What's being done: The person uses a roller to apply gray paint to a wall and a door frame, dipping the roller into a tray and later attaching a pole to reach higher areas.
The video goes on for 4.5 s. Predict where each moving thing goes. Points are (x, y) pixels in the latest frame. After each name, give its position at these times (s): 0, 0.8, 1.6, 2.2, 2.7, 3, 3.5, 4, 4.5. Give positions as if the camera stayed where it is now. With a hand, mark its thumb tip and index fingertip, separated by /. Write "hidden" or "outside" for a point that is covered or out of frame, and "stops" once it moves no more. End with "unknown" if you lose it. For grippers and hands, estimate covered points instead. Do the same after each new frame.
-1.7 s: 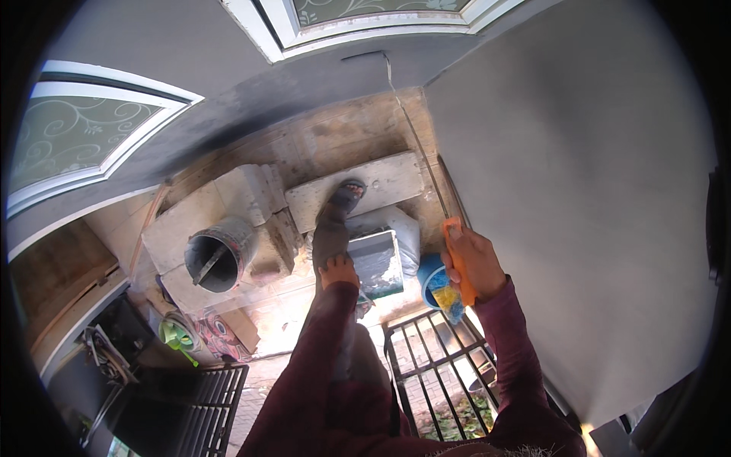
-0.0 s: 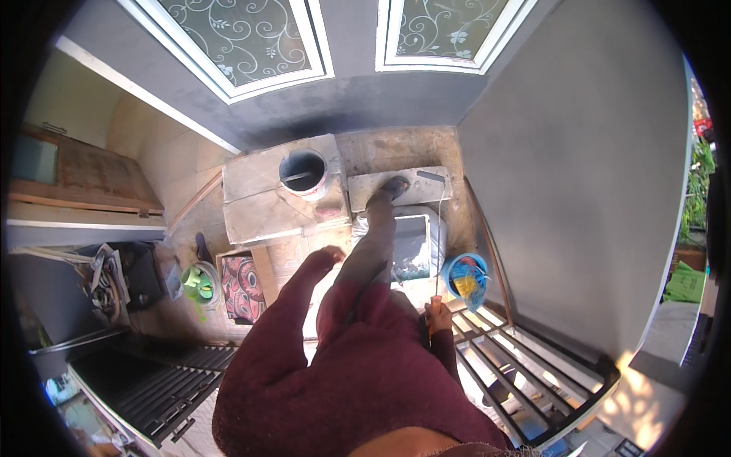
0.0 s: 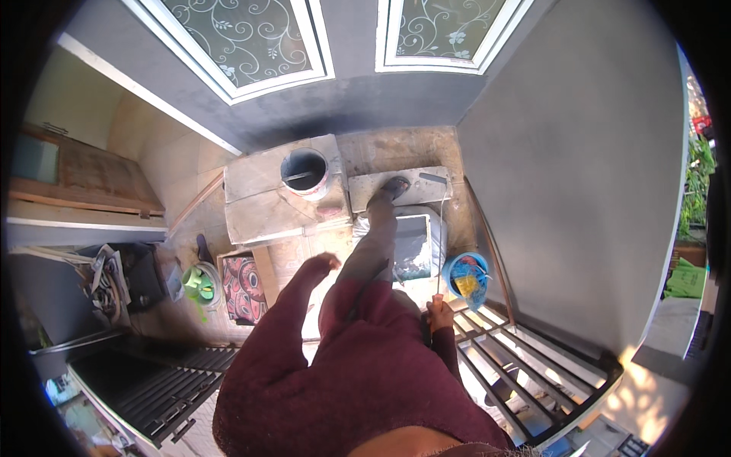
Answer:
paint roller with orange handle: (437, 296) (434, 301) (444, 333) (423, 347) (404, 335) (384, 330) hidden hidden hidden
left hand: (335, 267)/(337, 266) (326, 292)/(326, 293) (309, 334)/(309, 332) (293, 306)/(293, 305) (275, 303)/(275, 306) (285, 264)/(286, 267) (289, 209)/(294, 211) (255, 164)/(267, 166) (283, 172)/(294, 176)
right hand: (431, 297)/(429, 305) (439, 311)/(439, 309) (436, 332)/(435, 335) (406, 343)/(405, 345) (378, 326)/(381, 329) (366, 328)/(381, 323) (420, 235)/(440, 224) (390, 232)/(413, 217) (366, 243)/(391, 231)

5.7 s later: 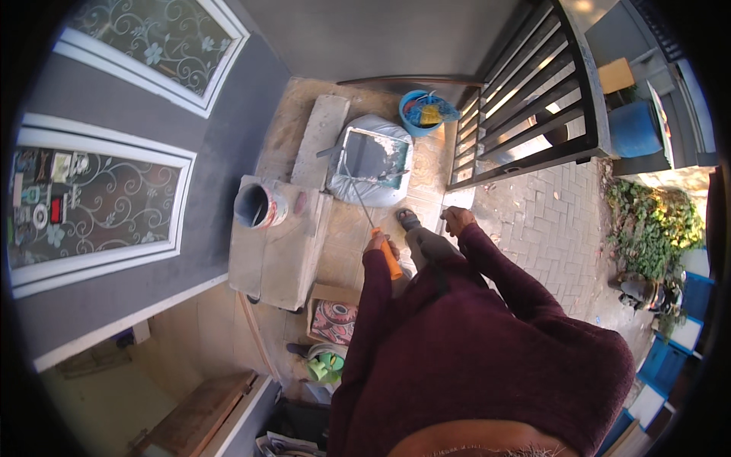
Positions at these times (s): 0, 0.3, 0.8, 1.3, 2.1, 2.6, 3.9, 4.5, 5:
paint roller with orange handle: (375, 231) (373, 226) (384, 203) (386, 199) (349, 159) (353, 183) (435, 166) (430, 156) (423, 163)
long brown pole: (409, 79) (409, 79) (409, 79) (402, 38) (381, 53) (424, 111) (419, 81) (411, 65) (387, 88)
rectangular paint tray: (375, 157) (375, 157) (375, 157) (375, 157) (375, 157) (375, 157) (362, 151) (330, 138) (339, 107)
left hand: (379, 230)/(386, 235) (377, 223)/(386, 230) (385, 203)/(392, 207) (389, 200)/(393, 202) (360, 158)/(359, 161) (362, 188)/(362, 190) (374, 187)/(369, 190) (342, 180)/(337, 181) (385, 173)/(393, 170)
right hand: (443, 212)/(442, 213) (448, 144)/(451, 145) (467, 92)/(466, 89) (467, 88)/(467, 85) (440, 139)/(442, 143) (488, 248)/(494, 258) (439, 176)/(452, 172) (433, 165)/(446, 161) (432, 173)/(440, 168)

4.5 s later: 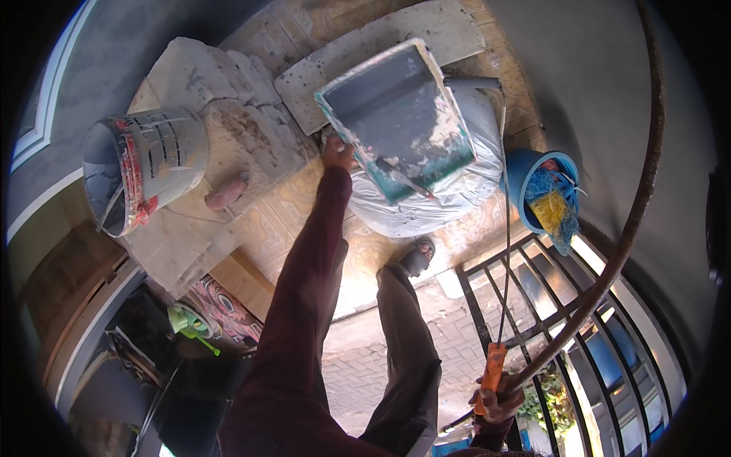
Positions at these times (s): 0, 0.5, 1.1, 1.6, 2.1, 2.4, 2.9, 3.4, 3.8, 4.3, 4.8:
paint roller with orange handle: (498, 347) (479, 369) outside hidden hidden hidden (648, 166) (623, 205) (575, 246) (612, 345) (524, 369)
long brown pole: (643, 200) (627, 218) hidden (523, 453) (514, 449) outside outside outside outside outside outside
rectangular paint tray: (395, 120) (371, 110) stops
left hand: (350, 147)/(342, 140) (420, 257)/(435, 258) outside unknown
right hand: (484, 391)/(500, 384) (468, 412)/(483, 405) outside outside outside outside outside outside outside outside outside

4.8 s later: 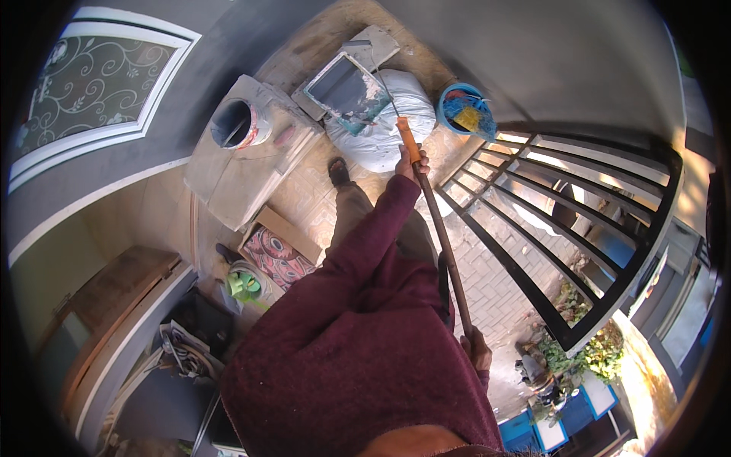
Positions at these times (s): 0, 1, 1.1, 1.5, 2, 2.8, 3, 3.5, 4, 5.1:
paint roller with orange handle: (402, 121) (382, 125) (382, 125) (371, 124) (363, 117) (370, 129) (369, 128) (353, 127) (351, 124) (372, 135)
long brown pole: (445, 249) (434, 243) (435, 244) (425, 244) (419, 241) (426, 242) (429, 240) (429, 220) (433, 218) (444, 226)
left hand: (398, 145)/(419, 145) (392, 156)/(411, 155) (393, 156)/(413, 156) (383, 152)/(407, 159) (374, 149)/(396, 151) (382, 153)/(401, 160) (383, 153)/(403, 160) (376, 146)/(388, 149) (373, 133)/(384, 145) (392, 149)/(403, 162)
right hand: (464, 339)/(473, 328) (453, 330)/(461, 322) (453, 330)/(460, 322) (445, 329)/(452, 321) (436, 325)/(443, 316) (446, 322)/(454, 312) (447, 317)/(455, 301) (450, 282)/(448, 254) (452, 263)/(447, 237) (467, 279)/(466, 253)

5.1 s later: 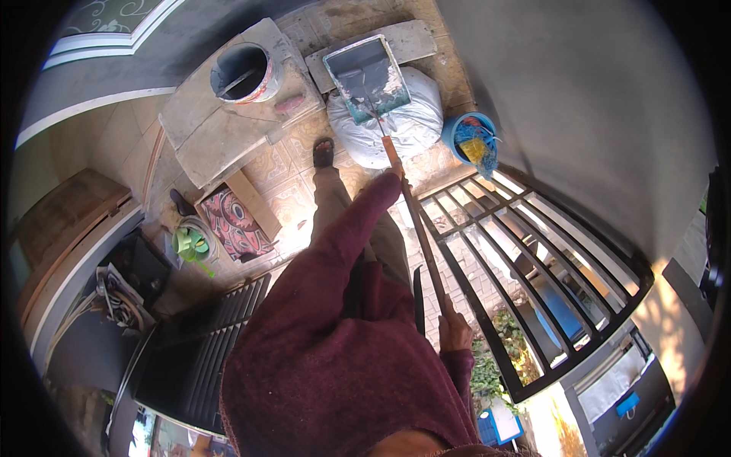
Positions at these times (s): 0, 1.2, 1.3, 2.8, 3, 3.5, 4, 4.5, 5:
long brown pole: (429, 257) (431, 255) (431, 254) (520, 302) outside hidden hidden hidden hidden
right hand: (443, 319)/(449, 295) (444, 318)/(451, 295) (443, 317)/(451, 294) (420, 267)/(426, 250) (400, 262)/(406, 238) (84, 419)/(42, 316) (258, 219)/(265, 173) (272, 170)/(281, 126) (264, 108)/(260, 82)

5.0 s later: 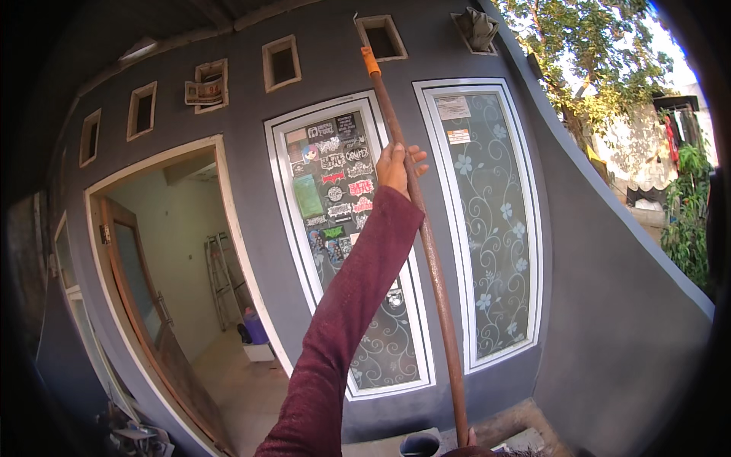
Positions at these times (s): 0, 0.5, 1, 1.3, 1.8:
paint roller with orange handle: (367, 53) (374, 43) (379, 47) (378, 48) (374, 31)
long brown pole: (433, 260) (450, 239) (455, 238) (452, 233) (464, 207)
left hand: (399, 145)/(402, 139) (427, 171)/(415, 153) (431, 168)/(421, 149) (423, 174)/(414, 163) (431, 389)/(436, 373)
right hand: outside/(444, 446) (472, 417)/(480, 397) (484, 402)/(495, 377) (482, 392)/(492, 364) (498, 347)/(507, 317)

